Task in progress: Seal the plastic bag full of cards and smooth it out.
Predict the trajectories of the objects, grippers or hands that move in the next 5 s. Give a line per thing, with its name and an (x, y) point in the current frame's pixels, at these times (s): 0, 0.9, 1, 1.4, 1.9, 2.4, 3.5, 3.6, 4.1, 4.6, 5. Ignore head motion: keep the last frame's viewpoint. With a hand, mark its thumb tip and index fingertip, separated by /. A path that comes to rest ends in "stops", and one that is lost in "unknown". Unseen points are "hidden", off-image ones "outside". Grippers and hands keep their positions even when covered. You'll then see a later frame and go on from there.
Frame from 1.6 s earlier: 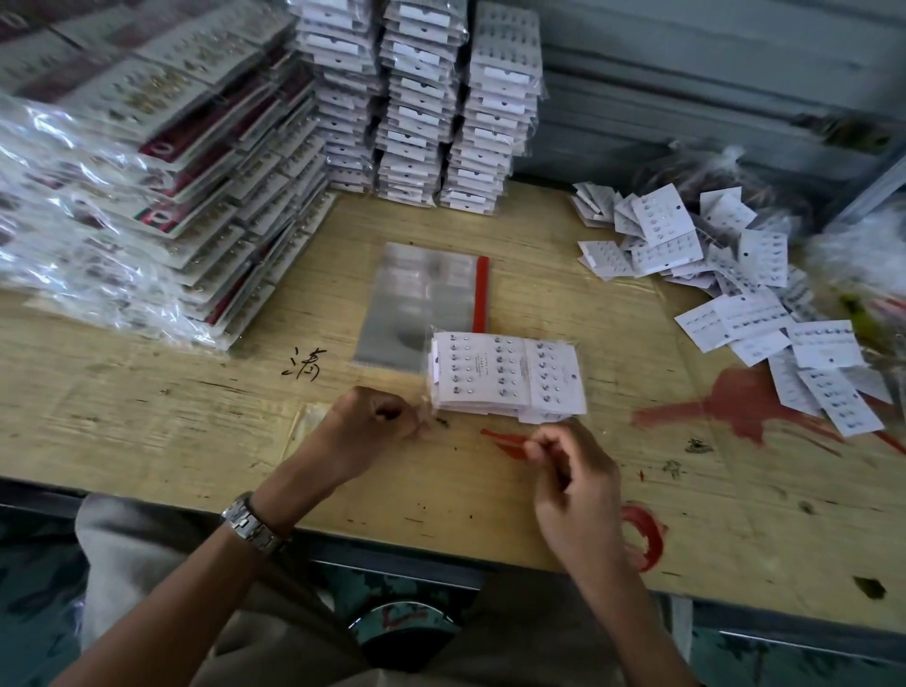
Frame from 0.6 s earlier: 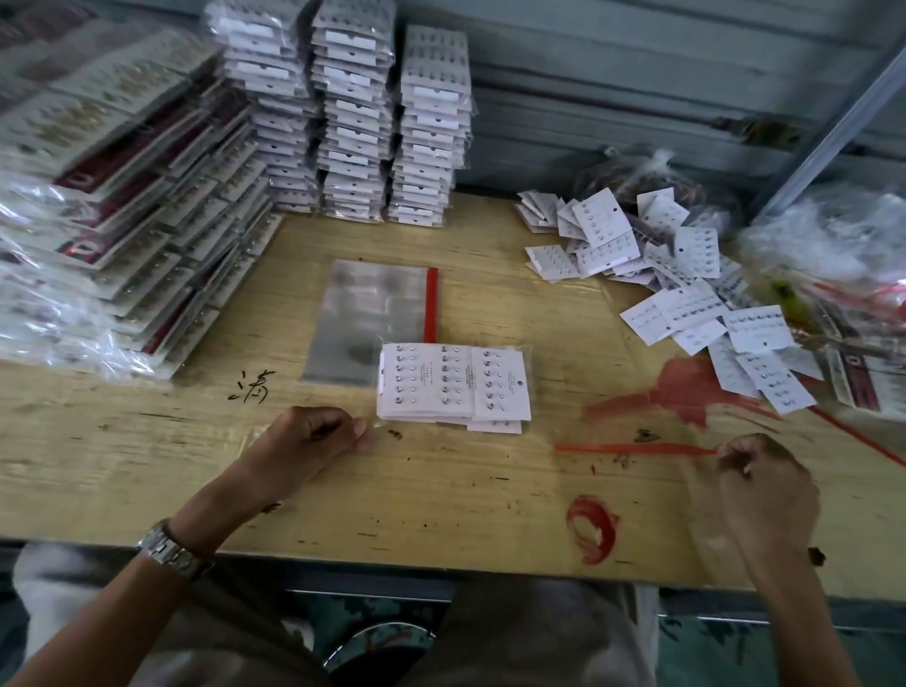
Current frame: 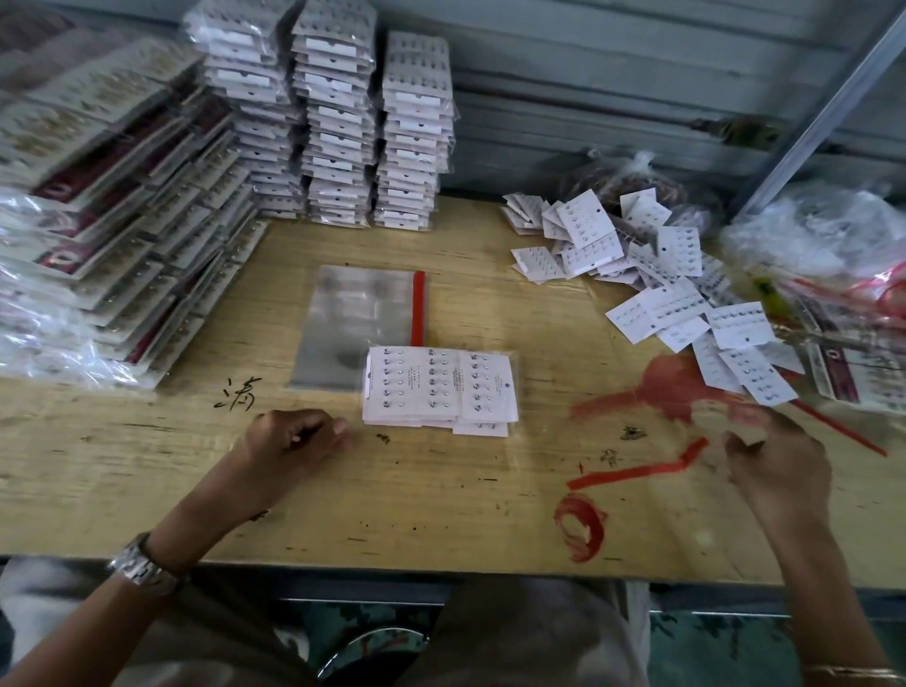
clear plastic bag of earring cards: (439, 388) (437, 378) (439, 369) (426, 424) (435, 420) (442, 431) (431, 428) (423, 427) (422, 439) (427, 450) (423, 444)
left hand: (343, 424)/(343, 447) (370, 381)/(382, 335) (371, 368)/(378, 326) (361, 451)/(366, 400) (395, 455)/(389, 406) (407, 451)/(396, 410) (392, 447)/(385, 406) (383, 448)/(377, 402) (406, 435)/(398, 420) (386, 457)/(389, 419) (389, 454)/(400, 404)
right hand: (731, 438)/(737, 418) (514, 396)/(486, 349) (513, 388)/(494, 345) (499, 432)/(483, 402) (532, 339)/(488, 344) (480, 440)/(436, 401) (491, 373)/(448, 377) (521, 438)/(460, 385) (496, 454)/(491, 395) (506, 468)/(503, 401) (504, 469)/(500, 401)

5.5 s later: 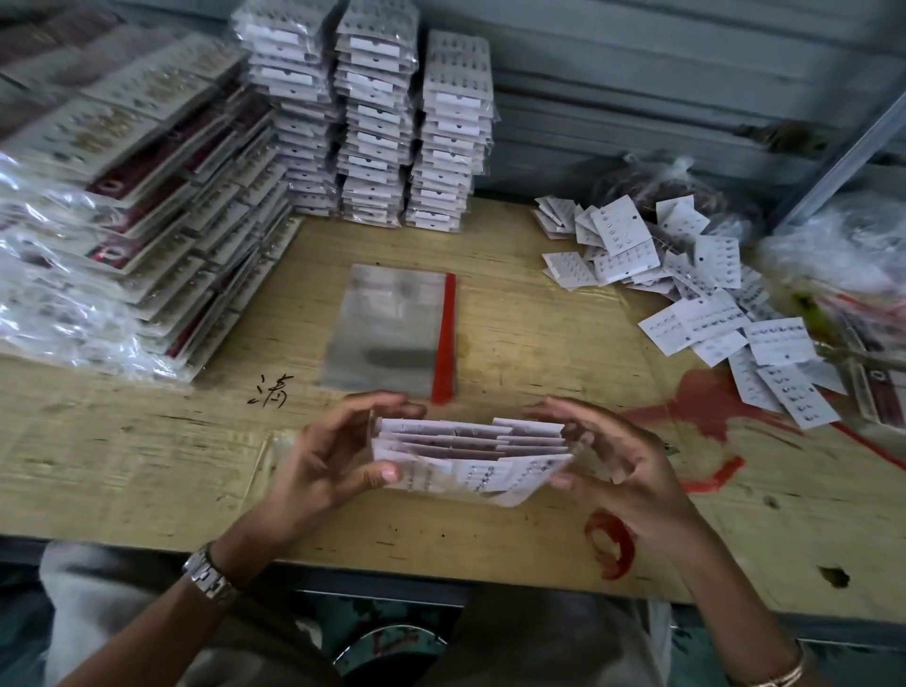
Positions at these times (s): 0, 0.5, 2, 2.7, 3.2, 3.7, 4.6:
clear plastic bag of earring cards: (470, 456) (469, 453) (469, 454) (467, 432) (470, 446) (469, 445) (498, 436)
left hand: (394, 470)/(401, 398) (389, 448)/(387, 413) (375, 400)/(376, 393) (377, 382)/(383, 381) (361, 418)/(369, 428) (364, 411)/(375, 414) (400, 425)/(408, 431)
right hand: (552, 475)/(551, 398) (567, 440)/(554, 419) (572, 407)/(589, 405) (575, 409)/(588, 412) (576, 436)/(585, 440) (574, 407)/(574, 425) (604, 435)/(599, 444)

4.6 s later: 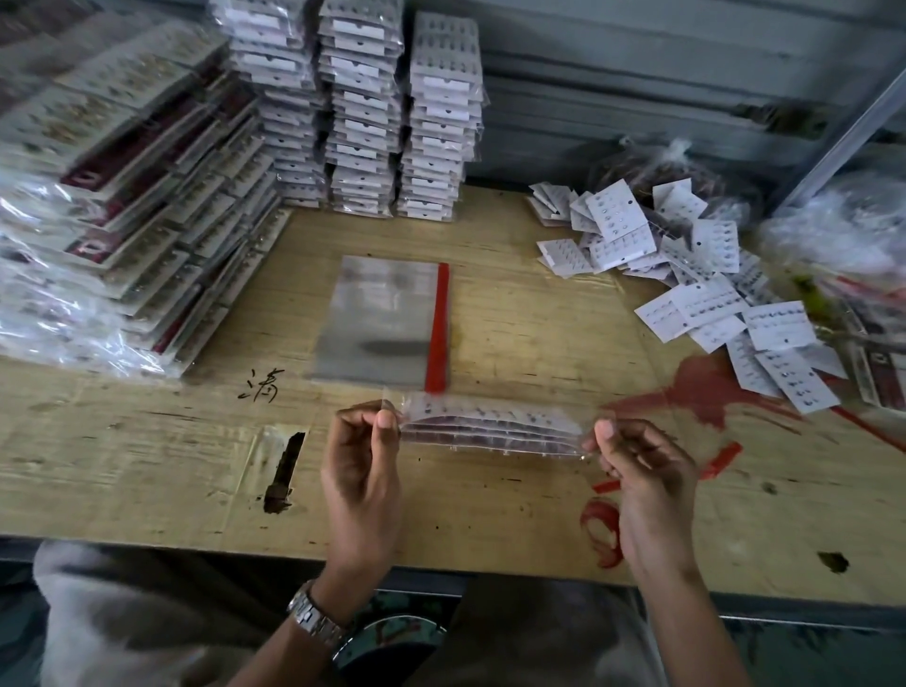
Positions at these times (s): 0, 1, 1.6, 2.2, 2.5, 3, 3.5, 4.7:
clear plastic bag of earring cards: (490, 426) (477, 440) (474, 439) (467, 445) (464, 447) (455, 444) stops
left hand: (389, 417)/(398, 423) (374, 434)/(384, 451) (368, 438)/(381, 456) (360, 450)/(373, 462) (360, 455)/(375, 464) (347, 460)/(359, 472) (353, 465)/(350, 487) (393, 513)/(390, 467)
right hand: (598, 423)/(593, 433) (583, 452)/(585, 458) (593, 444)/(587, 456) (573, 458)/(576, 464) (571, 462)/(568, 470) (555, 472)/(549, 479) (552, 477)/(545, 497) (509, 509)/(537, 485)

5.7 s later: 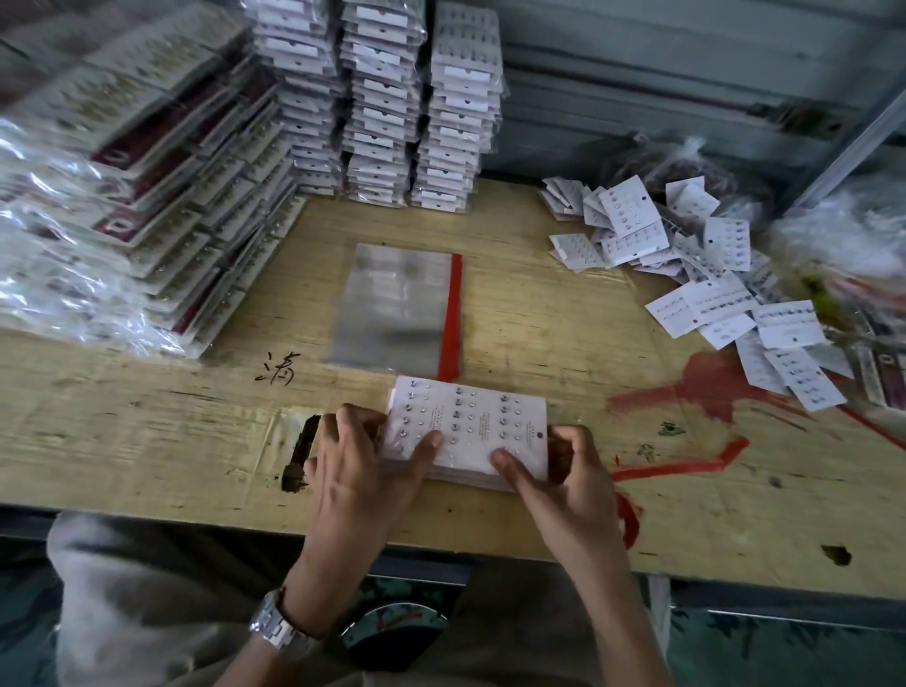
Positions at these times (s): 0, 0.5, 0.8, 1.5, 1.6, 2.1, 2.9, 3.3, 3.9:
clear plastic bag of earring cards: (466, 431) (466, 432) (464, 421) (464, 399) (465, 402) (464, 410) (476, 406) (479, 414) (488, 424)
left hand: (447, 449)/(382, 422) (404, 444)/(387, 431) (389, 440)/(374, 393) (373, 410)/(400, 391) (374, 412)/(399, 395) (411, 432)/(388, 386) (408, 384)/(425, 389) (390, 371)/(435, 396) (447, 452)/(438, 386)
right hand: (491, 454)/(535, 432) (533, 460)/(537, 441) (554, 461)/(543, 440) (533, 450)/(506, 419) (529, 457)/(504, 423) (524, 421)/(507, 394) (538, 388)/(553, 385) (525, 426)/(551, 360) (522, 453)/(533, 398)

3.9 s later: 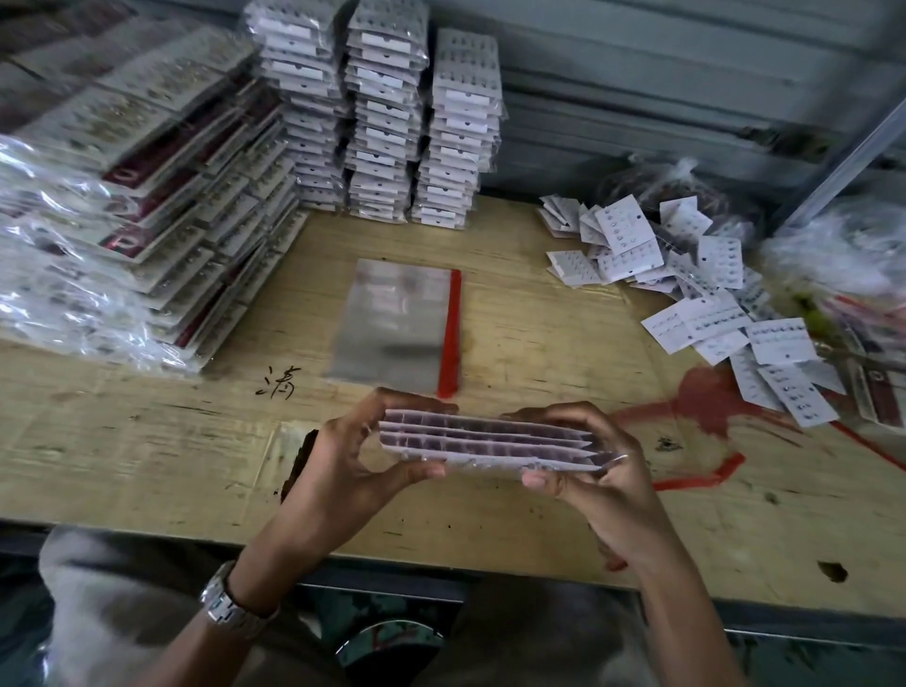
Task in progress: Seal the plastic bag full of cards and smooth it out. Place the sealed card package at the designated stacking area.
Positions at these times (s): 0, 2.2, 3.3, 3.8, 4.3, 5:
clear plastic bag of earring cards: (488, 441) hidden (465, 28) stops
white earring card: (630, 261) hidden hidden hidden (632, 262) (502, 333)

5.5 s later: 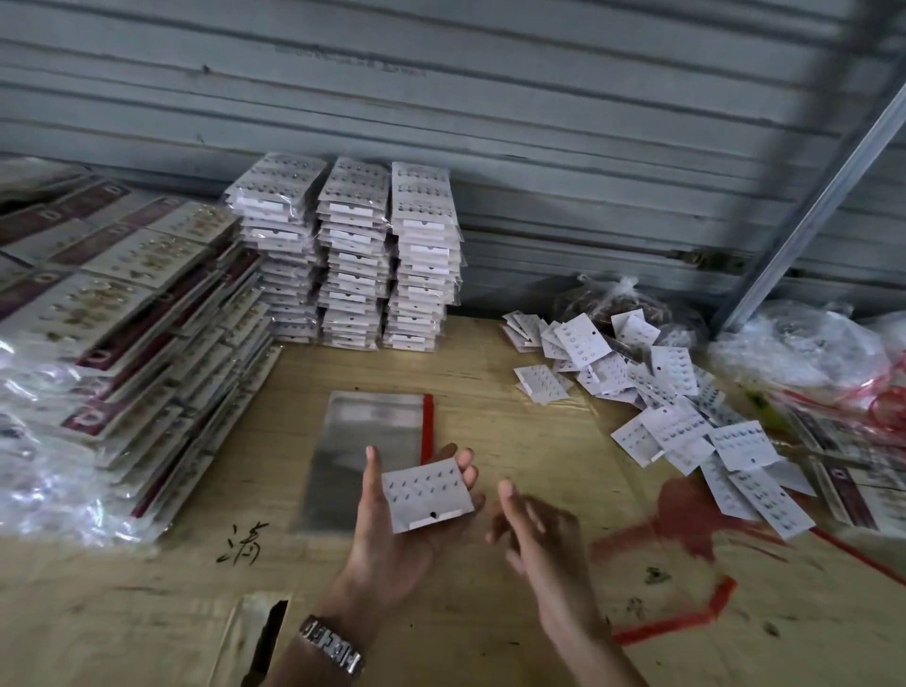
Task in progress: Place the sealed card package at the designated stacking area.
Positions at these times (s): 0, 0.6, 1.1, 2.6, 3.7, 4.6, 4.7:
white earring card: (541, 382) (535, 378) (526, 364) (445, 534) (435, 531) hidden hidden
white earring card: hidden hidden (537, 386) (537, 386) (538, 375) (448, 534) (448, 537)
left hand: (377, 443)/(461, 457) (365, 446)/(448, 466) (374, 450)/(455, 470) (435, 475)/(489, 494) (400, 469)/(467, 491) (388, 472)/(481, 499) (391, 473)/(483, 502)
right hand: (501, 484)/(487, 523) (533, 398)/(535, 387) (547, 375)/(552, 377) (491, 474)/(493, 482) (515, 381)/(574, 371) (474, 569)/(469, 468) (471, 572)/(465, 468)

